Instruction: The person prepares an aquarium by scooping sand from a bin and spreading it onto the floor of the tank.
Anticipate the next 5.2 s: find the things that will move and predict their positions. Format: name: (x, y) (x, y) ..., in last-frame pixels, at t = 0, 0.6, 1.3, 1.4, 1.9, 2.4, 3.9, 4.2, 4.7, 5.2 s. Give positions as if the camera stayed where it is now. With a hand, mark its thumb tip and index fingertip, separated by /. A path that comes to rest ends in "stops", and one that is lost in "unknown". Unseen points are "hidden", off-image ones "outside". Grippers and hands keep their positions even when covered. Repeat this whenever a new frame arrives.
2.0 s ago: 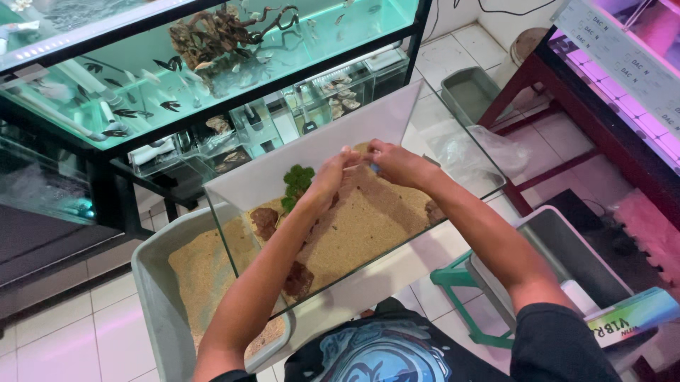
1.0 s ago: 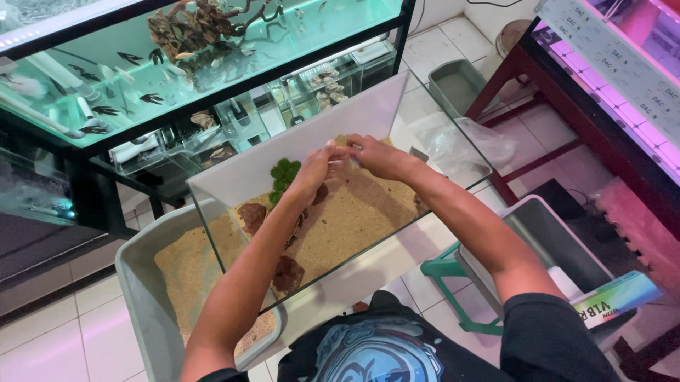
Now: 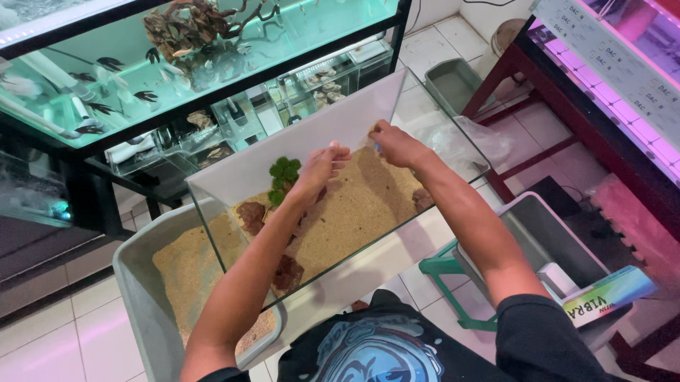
clear plastic scoop with blue handle: (374, 144) (393, 139) (355, 169) (344, 176) (238, 250) (180, 279) (234, 222) (246, 257) (258, 313) (239, 260)
left hand: (337, 141)/(349, 150) (342, 146)/(351, 154) (329, 132)/(345, 128) (324, 135)/(344, 131) (226, 196)/(247, 198) (159, 250)/(174, 243) (194, 332)/(195, 316) (202, 332)/(203, 315) (204, 328)/(205, 312) (209, 328)/(208, 311)
right hand: (381, 155)/(373, 139) (394, 155)/(394, 144) (365, 188)/(354, 164) (347, 192)/(340, 174) (228, 265)/(241, 220) (192, 294)/(177, 259) (235, 230)/(236, 227) (247, 262)/(249, 260) (272, 324)/(272, 317) (244, 264)/(243, 259)

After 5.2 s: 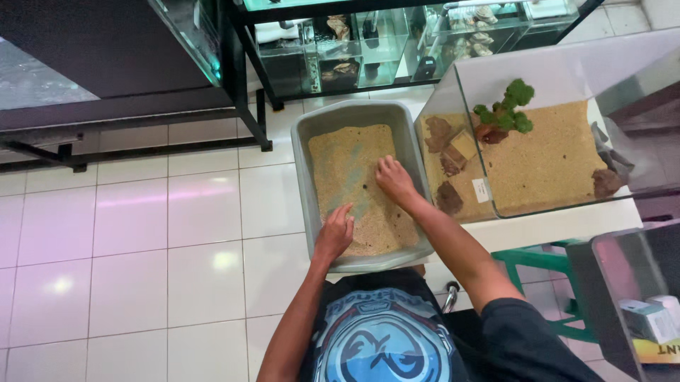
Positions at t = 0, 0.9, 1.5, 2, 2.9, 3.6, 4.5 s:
clear plastic scoop with blue handle: (377, 170) (391, 227) (380, 230) (377, 217) (557, 117) (652, 101) (668, 103)
left hand: (351, 219)/(353, 204) (356, 224)/(357, 215) (352, 212)/(354, 208) (336, 195)/(354, 188) (503, 99)/(526, 95) (625, 91)/(637, 102) (635, 77)/(612, 96)
right hand: (380, 176)/(381, 170) (402, 238)/(402, 232) (395, 226)/(387, 229) (391, 206)/(377, 205) (595, 114)/(566, 113) outside/(651, 107) (668, 115)/(673, 115)

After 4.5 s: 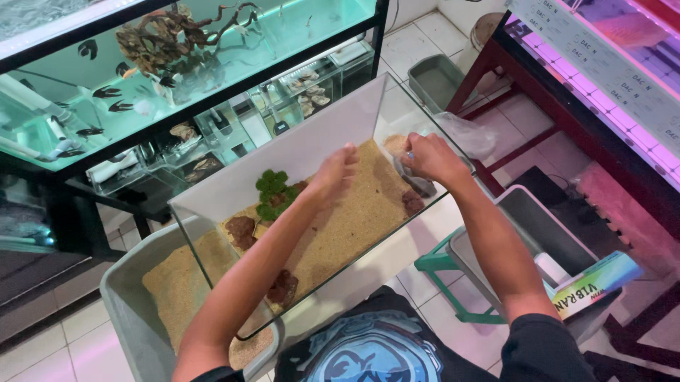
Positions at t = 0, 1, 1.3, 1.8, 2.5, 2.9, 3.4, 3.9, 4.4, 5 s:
clear plastic scoop with blue handle: (398, 147) (412, 162) (410, 166) (396, 159) (376, 171) (360, 171) (258, 226) (153, 280) (240, 273) (247, 333)
left hand: (354, 145)/(360, 155) (340, 159)/(347, 166) (335, 160)/(345, 167) (332, 154)/(342, 160) (336, 159)/(342, 158) (336, 159)/(337, 151) (233, 208)/(249, 196) (128, 266)/(134, 253) (183, 340)/(193, 326) (191, 357)/(200, 342)
right hand: (401, 158)/(410, 153) (413, 172)/(426, 167) (412, 175)/(427, 171) (396, 170)/(408, 162) (380, 162)/(378, 160) (370, 187)/(375, 148) (263, 258)/(269, 211) (169, 305)/(165, 267) (252, 269)/(248, 264) (267, 345)/(265, 335)

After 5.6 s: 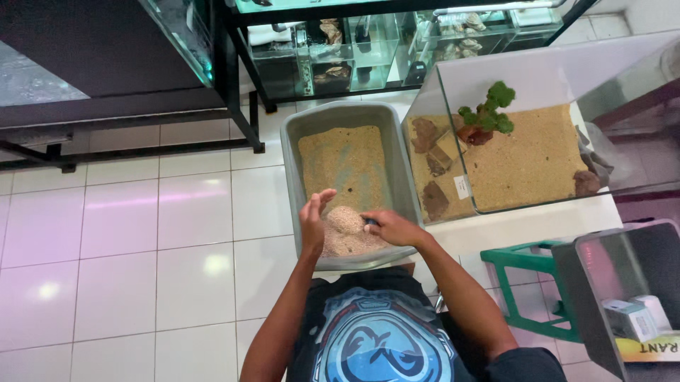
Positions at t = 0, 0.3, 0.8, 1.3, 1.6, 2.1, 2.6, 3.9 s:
clear plastic scoop with blue handle: (348, 220) (350, 200) (422, 151) (537, 119) (572, 123) (544, 147) (554, 156) (574, 133)
left hand: (313, 193)/(333, 188) (321, 181)/(341, 174) (388, 126)/(412, 117) (502, 86)/(530, 82) (580, 88)/(573, 91) (605, 71)/(589, 85) (587, 94)/(577, 98) (585, 106)/(565, 111)
right hand: (367, 226)/(358, 218) (368, 207)/(358, 196) (449, 164)/(437, 148) (568, 135)/(548, 120) (599, 134)/(584, 123) (576, 152)/(571, 150) (582, 161)/(572, 158) (604, 139)/(594, 144)

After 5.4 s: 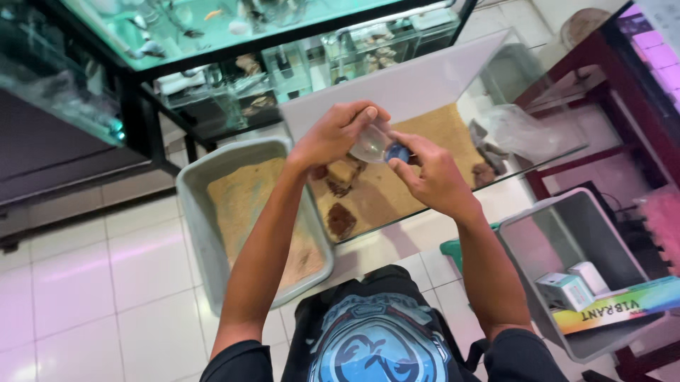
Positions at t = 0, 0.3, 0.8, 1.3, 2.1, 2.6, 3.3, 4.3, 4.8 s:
clear plastic scoop with blue handle: (375, 144) (282, 179) (253, 218) (284, 211) (266, 279) (259, 263) (254, 195) (443, 131) (476, 136)
left hand: (373, 109)/(389, 116) (276, 147)/(295, 152) (217, 218)/(224, 208) (235, 262)/(241, 248) (229, 262)/(233, 247) (201, 248)/(227, 239) (225, 176)/(250, 163) (422, 93)/(429, 94) (466, 114)/(466, 121)
right hand: (390, 161)/(390, 134) (296, 197)/(291, 168) (271, 229)/(264, 211) (296, 223)/(292, 206) (278, 281)/(277, 277) (279, 260)/(270, 254) (279, 201)/(267, 184) (472, 134)/(458, 122) (503, 133)/(489, 128)

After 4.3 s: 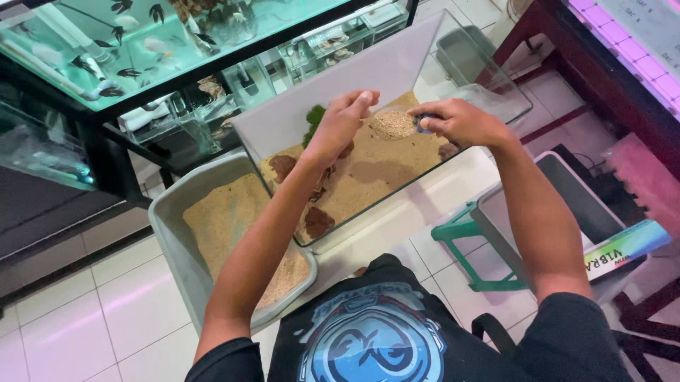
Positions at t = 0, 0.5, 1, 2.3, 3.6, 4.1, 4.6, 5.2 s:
clear plastic scoop with blue handle: (396, 124) (432, 123) (437, 143) (431, 123) (409, 101) (404, 108) (358, 130) (223, 206)
left hand: (367, 92)/(376, 92) (413, 104)/(417, 110) (399, 108)/(402, 109) (390, 109)/(390, 112) (395, 117)/(401, 106) (390, 85)/(391, 74) (344, 89)/(360, 86) (197, 178)/(209, 163)
right hand: (423, 122)/(409, 113) (456, 116)/(443, 113) (457, 129)/(446, 133) (447, 112)/(442, 116) (424, 113)/(416, 94) (415, 116)/(409, 101) (363, 146)/(365, 119) (241, 227)/(227, 194)

